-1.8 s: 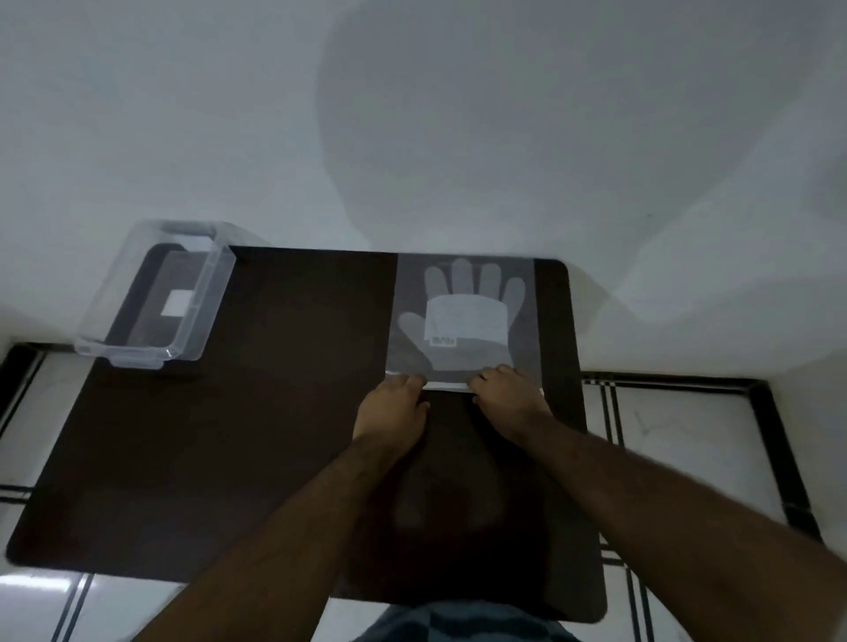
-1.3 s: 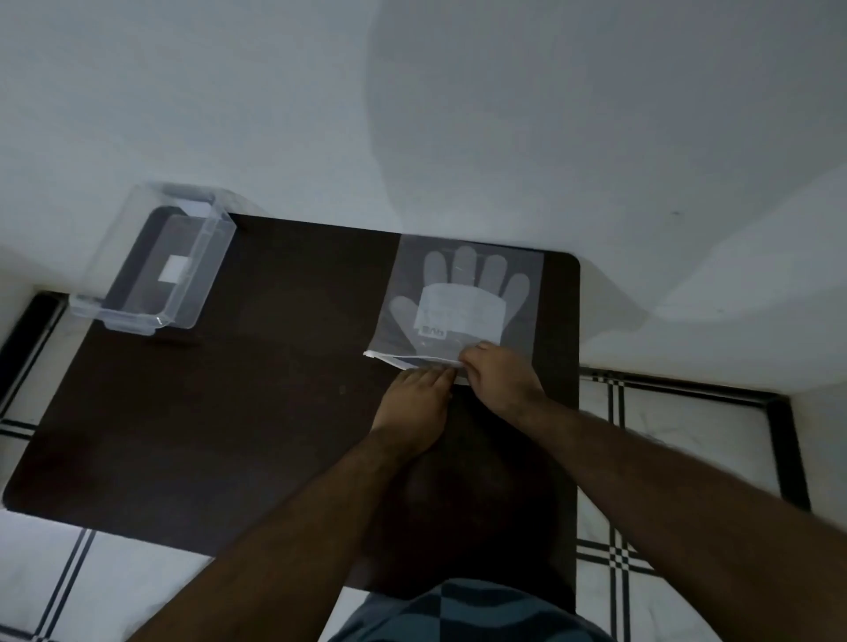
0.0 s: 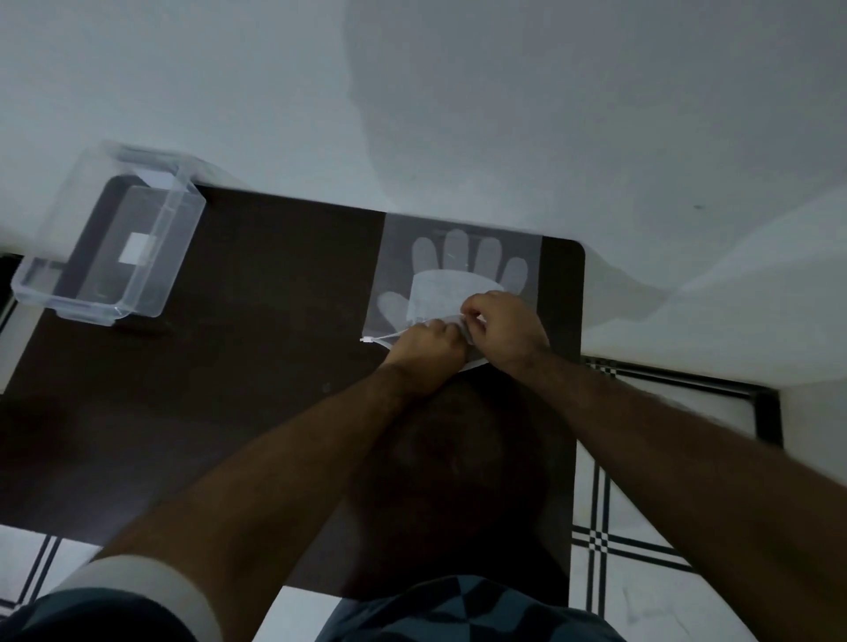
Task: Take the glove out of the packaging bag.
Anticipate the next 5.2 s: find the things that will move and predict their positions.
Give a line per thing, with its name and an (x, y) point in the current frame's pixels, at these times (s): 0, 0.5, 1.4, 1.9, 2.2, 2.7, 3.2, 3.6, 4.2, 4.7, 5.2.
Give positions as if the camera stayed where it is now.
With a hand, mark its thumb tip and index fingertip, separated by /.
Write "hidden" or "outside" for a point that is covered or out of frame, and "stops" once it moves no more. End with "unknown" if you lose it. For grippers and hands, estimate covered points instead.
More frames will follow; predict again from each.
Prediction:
translucent zip packaging bag: (457, 290) (452, 295) (448, 307) (442, 309) stops
clear plastic glove: (454, 294) (440, 320) (414, 447) (379, 482) (374, 498) (373, 510) (376, 504) (374, 508) (362, 517) (367, 515) (369, 512)
left hand: (447, 352)/(446, 340) (431, 383)/(429, 385) (377, 523)/(373, 524) (331, 572)/(329, 566) (315, 604)/(335, 559) (270, 610)/(279, 583) (253, 572)/(262, 561) (270, 538)/(277, 539) (286, 548)/(286, 547) (303, 559)/(303, 529) (290, 555)/(294, 544)
right hand: (465, 315)/(464, 311) (441, 328)/(451, 309) (429, 378)/(432, 350) (374, 506)/(390, 481) (352, 558)/(369, 525) (313, 601)/(327, 572) (310, 561)/(317, 553) (288, 595)/(303, 561) (314, 567)/(328, 549) (324, 560)/(324, 555) (345, 552)/(344, 541)

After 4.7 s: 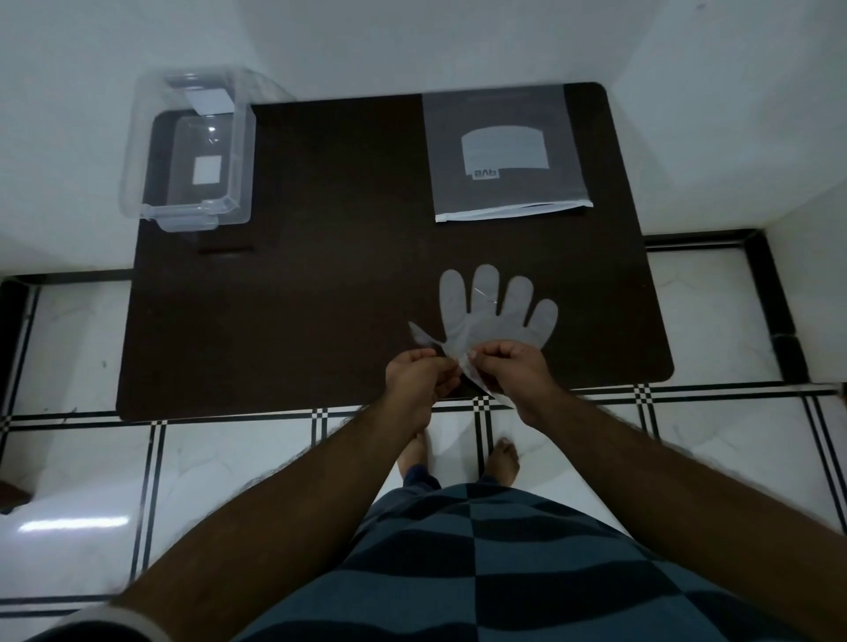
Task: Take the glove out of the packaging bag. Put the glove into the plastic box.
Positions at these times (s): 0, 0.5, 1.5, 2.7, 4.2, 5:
clear plastic glove: (490, 328) (490, 328) (509, 326) (618, 186) (64, 9) outside
clear plastic glove: hidden hidden (467, 338) (479, 320) stops
left hand: (453, 365)/(439, 354) (437, 371)/(436, 366) (475, 383)/(489, 361) (559, 156)/(567, 57) outside (98, 87)/(90, 76)
right hand: (472, 358)/(470, 356) (486, 351)/(481, 346) (533, 327)/(529, 321) (592, 83)/(574, 66) outside (168, 72)/(166, 65)

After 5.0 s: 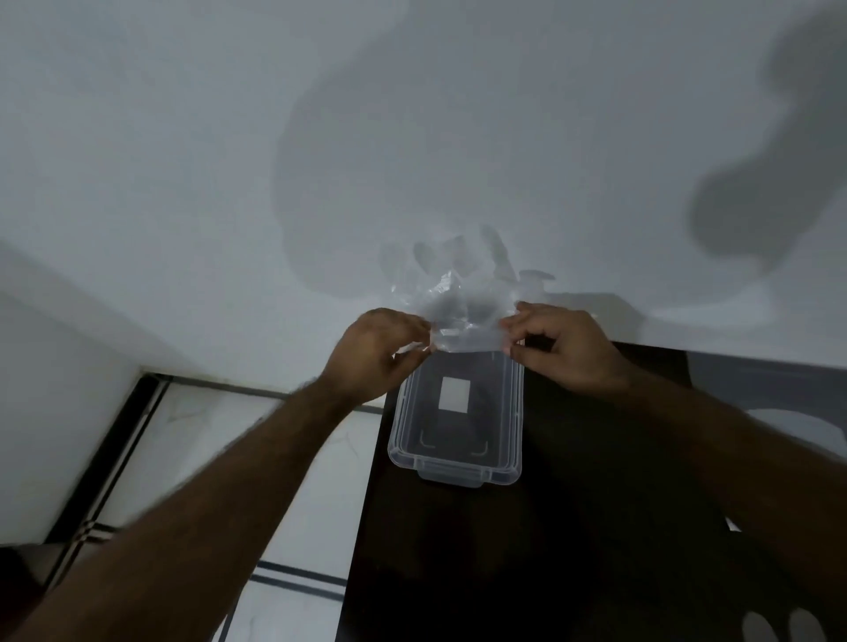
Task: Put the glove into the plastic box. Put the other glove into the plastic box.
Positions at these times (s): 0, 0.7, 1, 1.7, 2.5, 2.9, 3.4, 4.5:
clear plastic glove: (461, 294) (463, 381) (462, 393) (455, 393) (456, 391) (461, 388) (462, 407) (462, 407)
clear plastic glove: (783, 627) (783, 627) (783, 627) (783, 627) (783, 627) (783, 627) (783, 627) outside
left hand: (424, 347)/(422, 338) (423, 417)/(424, 418) (429, 441)/(428, 436) (425, 423)/(422, 419) (423, 395)/(438, 378) (430, 414)/(429, 408) outside/(615, 641) outside
right hand: (509, 353)/(505, 345) (497, 437)/(491, 426) (488, 436)/(493, 433) (471, 433)/(469, 422) (472, 416)/(470, 376) (487, 415)/(489, 398) outside/(675, 640) outside

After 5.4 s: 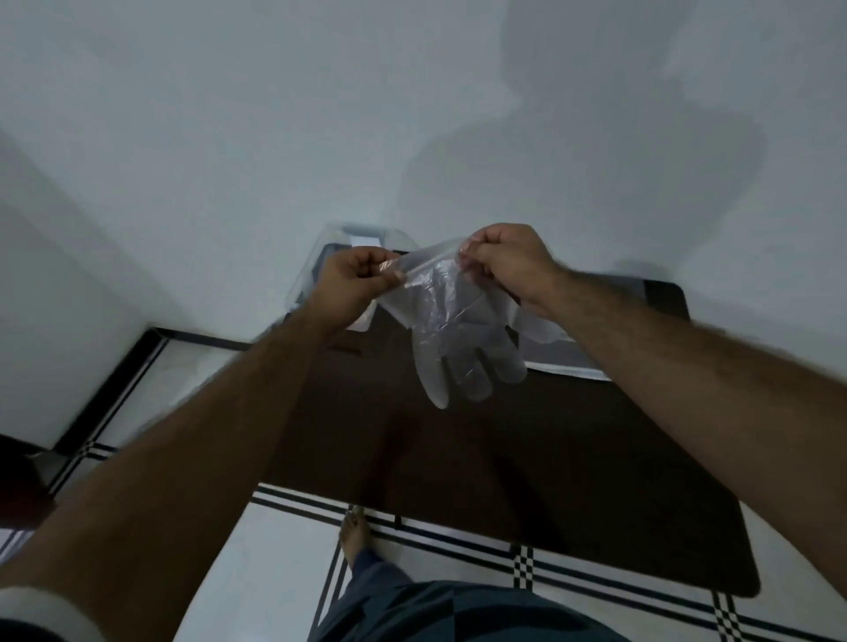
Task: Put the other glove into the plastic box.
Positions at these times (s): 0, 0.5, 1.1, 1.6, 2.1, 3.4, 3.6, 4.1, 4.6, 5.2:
clear plastic glove: (457, 318) (355, 261) (344, 201) (341, 177) (354, 225) (353, 287) (352, 286) (352, 288) (351, 285) (357, 289)
left hand: (395, 285)/(393, 270) (309, 209)/(309, 211) (294, 146)/(296, 143) (284, 174)/(287, 174) (310, 248)/(314, 246) (321, 296)/(317, 299) (329, 291)/(311, 307) (324, 308)/(319, 318) (318, 311)/(307, 309) (338, 282)/(334, 281)
right hand: (467, 256)/(465, 262) (363, 203)/(364, 206) (348, 147)/(349, 148) (339, 189)/(337, 187) (353, 244)/(354, 249) (354, 303)/(352, 300) (345, 299)/(354, 299) (352, 296)/(366, 290) (344, 311)/(352, 313) (358, 279)/(362, 275)

